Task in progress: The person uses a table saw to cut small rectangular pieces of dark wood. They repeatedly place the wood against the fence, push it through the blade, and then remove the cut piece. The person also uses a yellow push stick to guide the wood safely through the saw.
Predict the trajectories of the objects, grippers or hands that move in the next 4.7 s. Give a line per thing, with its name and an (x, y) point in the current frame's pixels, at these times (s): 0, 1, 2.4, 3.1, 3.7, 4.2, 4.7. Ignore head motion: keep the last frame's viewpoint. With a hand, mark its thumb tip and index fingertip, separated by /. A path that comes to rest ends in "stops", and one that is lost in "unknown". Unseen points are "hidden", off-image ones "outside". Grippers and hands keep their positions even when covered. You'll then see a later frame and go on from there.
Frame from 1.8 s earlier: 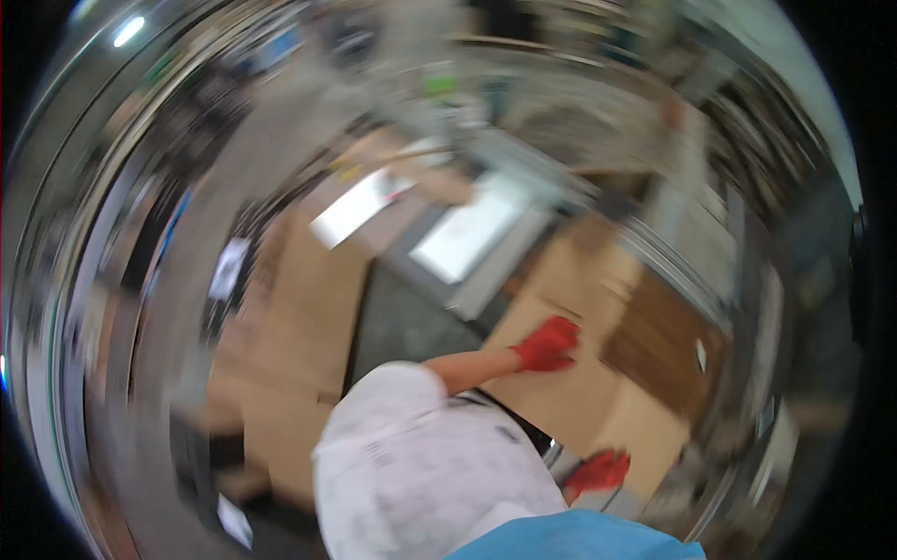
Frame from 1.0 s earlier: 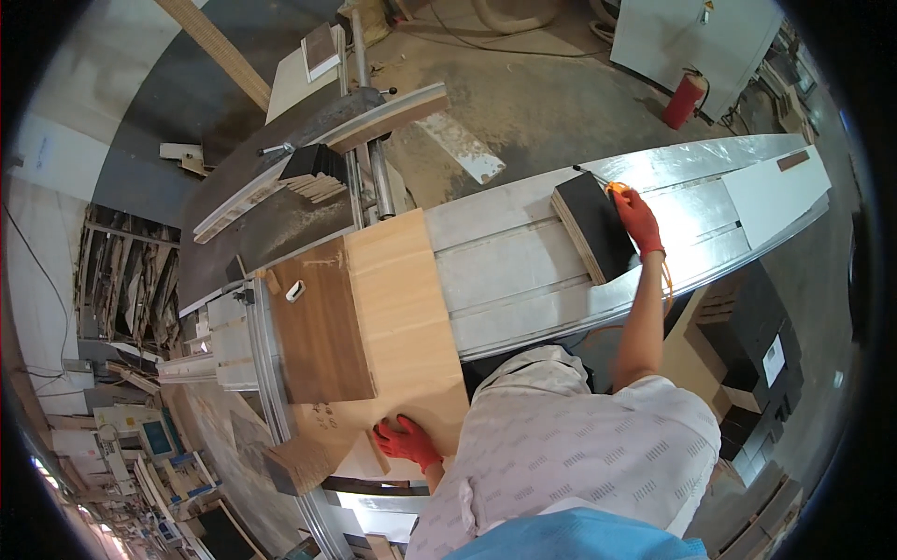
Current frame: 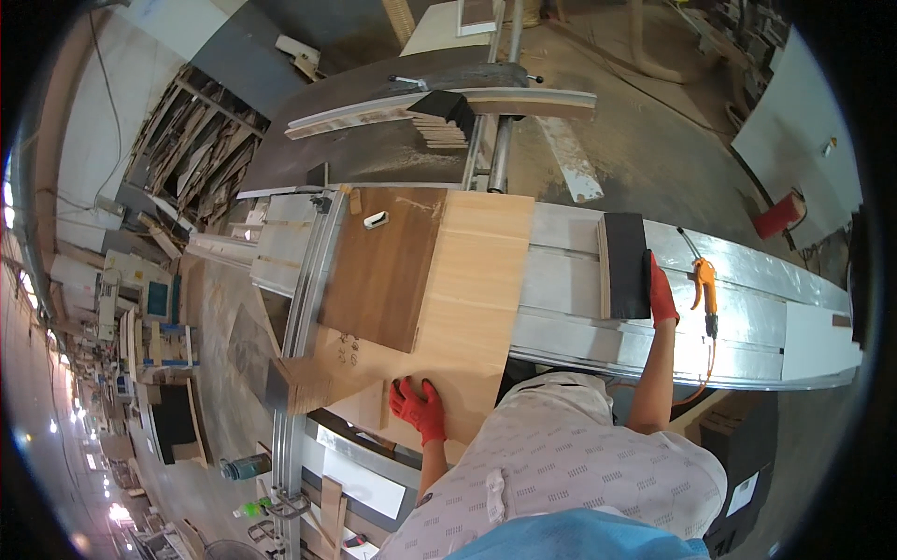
dark rectangular wood piece: (626, 265) (504, 224) (392, 176) (377, 182) (369, 181) stops
sliding saw carriage with fence and wooden jig: (384, 270) (384, 270) (390, 273) (372, 285) (367, 278) stops
left hand: (427, 381)/(407, 375) (409, 295)/(388, 287) (406, 191)/(369, 193) (397, 195)/(361, 200) (387, 192)/(356, 198) stops
right hand: (655, 260)/(648, 257) (519, 220)/(505, 200) (399, 187)/(409, 171) (311, 284)/(306, 269) (307, 279)/(304, 267) stops

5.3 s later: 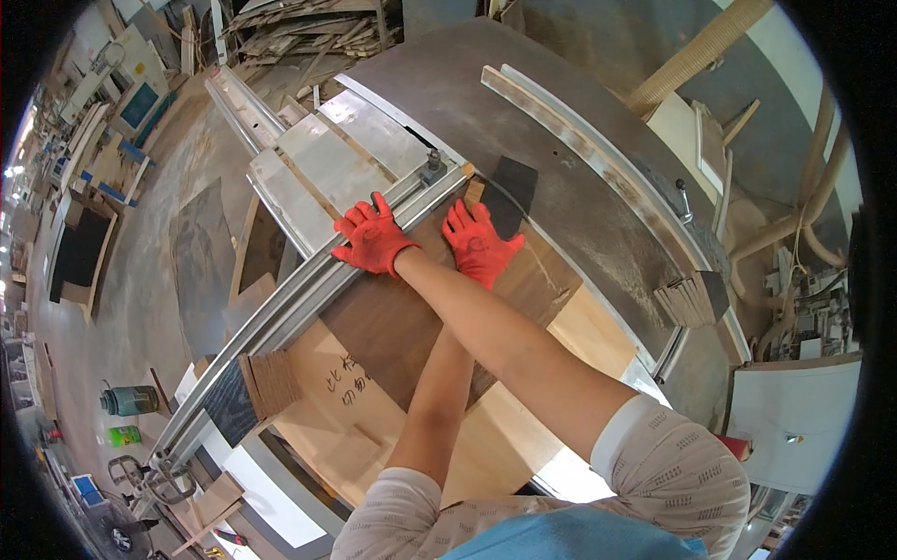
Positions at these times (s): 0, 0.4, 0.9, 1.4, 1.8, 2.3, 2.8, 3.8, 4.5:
small dark wood offcut: hidden hidden (517, 183) (667, 187) (727, 280) (721, 283) (721, 280) (734, 286) (734, 286)
sliding saw carriage with fence and wooden jig: (413, 319) (433, 304) (433, 304) (433, 304) (433, 304) (433, 304) (433, 304) (425, 301) (431, 310)
left hand: (520, 234)/(481, 206) (517, 233)/(477, 198) (520, 233)/(479, 205) (512, 235)/(480, 209) (514, 233)/(480, 209) (509, 230)/(477, 204) (509, 229)/(476, 203) (327, 252)/(305, 253) (336, 260)/(314, 255)
right hand: (335, 254)/(338, 225) (443, 156)/(422, 132) (544, 189)/(496, 168) (675, 227)/(689, 177) (721, 310)/(742, 288) (713, 320)/(731, 286) (710, 316)/(729, 277) (467, 272)/(478, 230) (489, 284)/(495, 238)

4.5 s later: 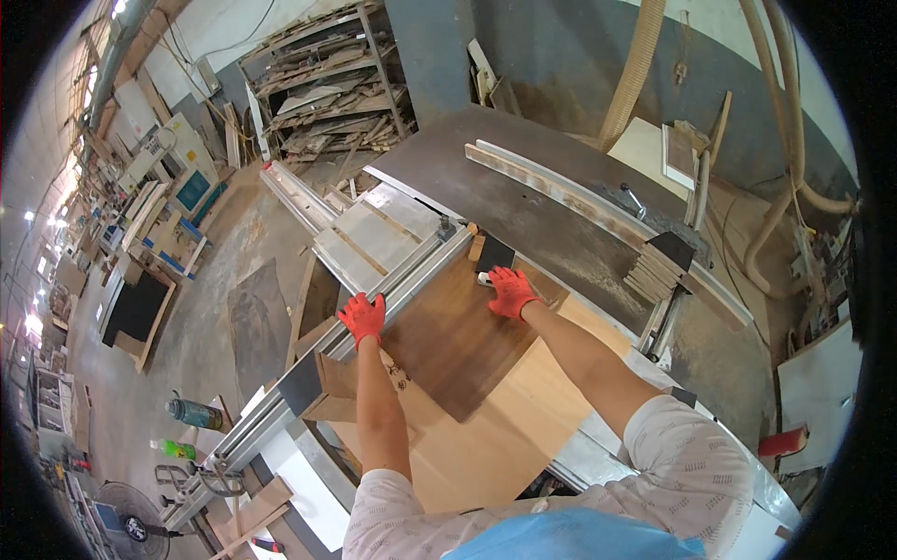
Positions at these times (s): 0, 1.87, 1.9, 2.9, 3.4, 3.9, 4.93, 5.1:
dark rectangular wood piece: (495, 256) (341, 451) (336, 450) (351, 437) stops
dark rectangular wood piece: (684, 398) (684, 398) (684, 398) (684, 398) (721, 455) (705, 424) (550, 271) (552, 270)
sliding saw carriage with fence and wooden jig: (451, 333) (508, 355) (508, 355) (508, 355) (508, 355) (508, 355) (496, 367) (498, 364)
left hand: (380, 296)/(363, 295) (338, 464)/(311, 435) (337, 462)/(311, 430) (359, 444)/(329, 395) (491, 477)/(486, 441) (529, 417)/(520, 386) (566, 303)/(529, 282) (565, 301)/(528, 284)
right hand: (490, 305)/(492, 272) (576, 429)/(576, 418) (576, 428)/(577, 417) (578, 430)/(580, 418) (682, 445)/(706, 430) (691, 415)/(701, 395) (557, 267)/(563, 268) (557, 266)/(563, 267)

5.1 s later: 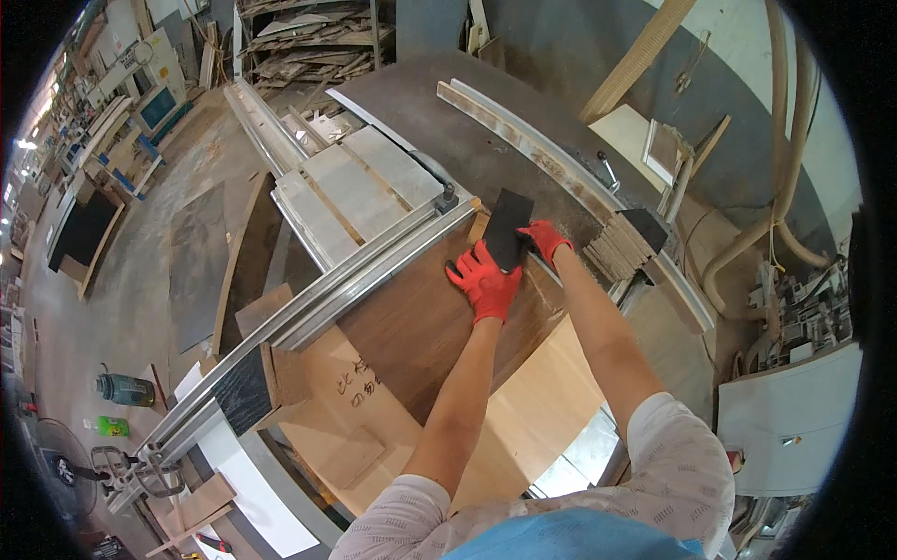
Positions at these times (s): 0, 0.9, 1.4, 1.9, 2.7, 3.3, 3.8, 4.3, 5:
dark rectangular wood piece: (506, 230) (502, 232) (498, 228) (492, 224) (477, 214) (471, 217) (464, 220) (471, 223) (453, 219)
small dark wood offcut: hidden hidden hidden hidden hidden (481, 190) (481, 190) (489, 200) (674, 250)
sliding saw carriage with fence and wooden jig: (428, 322) (428, 322) (419, 328) (416, 319) (409, 300) (406, 298) (414, 287) stops
left hand: (515, 266)/(476, 239) (513, 263)/(479, 229) (511, 263)/(478, 235) (505, 256)/(472, 228) (490, 238)/(458, 211) (485, 232)/(454, 208) (479, 234)/(444, 207) (486, 229)/(455, 205) (479, 231)/(452, 207)
right hand: (512, 229)/(518, 232) (509, 233)/(523, 215) (357, 277)/(357, 241) (348, 270)/(354, 237) (343, 250)/(348, 222) (343, 245)/(348, 218) (382, 195)/(374, 175) (504, 199)/(476, 184) (671, 272)/(685, 254)

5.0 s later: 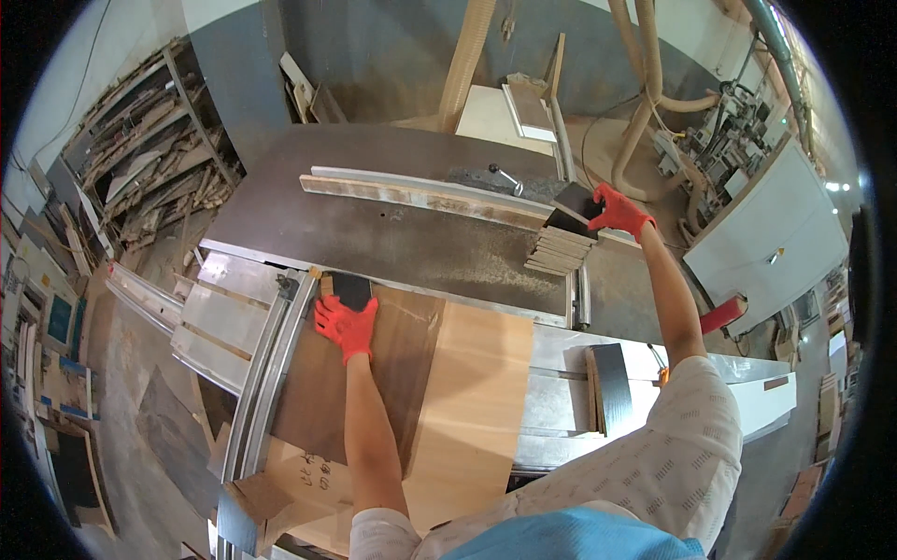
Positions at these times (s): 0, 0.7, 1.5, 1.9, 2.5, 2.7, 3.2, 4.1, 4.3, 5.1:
orange air blow gun: (663, 375) (667, 376) (670, 376) (697, 373) (696, 378) (699, 385) (659, 454) (780, 415) (774, 436) (715, 531)
dark rectangular wood piece: (350, 291) (348, 296) (348, 296) (348, 296) (377, 298) (385, 295) (419, 357) (315, 533) (266, 510) hidden
sliding saw carriage with fence and wooden jig: (350, 381) (349, 383) (353, 382) (392, 390) (432, 401) stops
left hand: (371, 301)/(332, 295) (256, 385)/(235, 392) (257, 387)/(236, 395) (296, 385)/(270, 395) (424, 310)/(390, 314) (430, 308)/(395, 312) (468, 373)/(443, 373) outside (309, 552)/(264, 535) unknown
right hand: (588, 226)/(593, 197) (456, 348)/(442, 322) (654, 376)/(674, 368) (680, 380)/(683, 369) (678, 391)/(679, 373) (676, 397)/(679, 379) (643, 459)/(643, 435) (756, 392)/(762, 384) (759, 410)/(767, 400) (696, 484)/(701, 483)

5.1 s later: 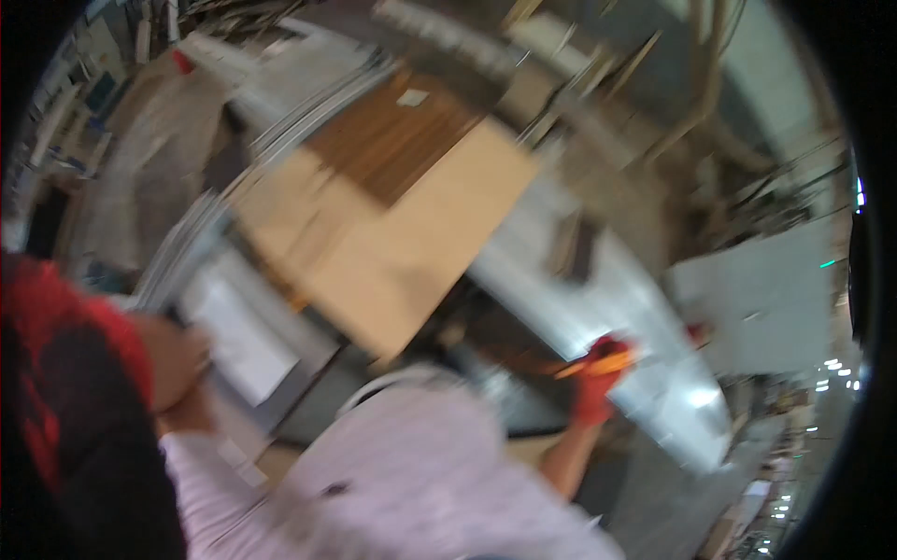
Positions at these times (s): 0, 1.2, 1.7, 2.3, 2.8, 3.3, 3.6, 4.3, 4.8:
orange air blow gun: (603, 364) (564, 397) (555, 397) (535, 437) (532, 359) (553, 344) (573, 337) (491, 357) (504, 347)
left hand: (406, 445)/outside (513, 432)/(627, 446) unknown
right hand: (593, 338)/(600, 338) (574, 402)/(576, 382) (558, 410)/(566, 394) (522, 443)/(541, 439) (526, 371)/(543, 358) (546, 354)/(561, 340) (562, 333)/(577, 318) (535, 397)/(542, 390) (618, 383)/(595, 355)

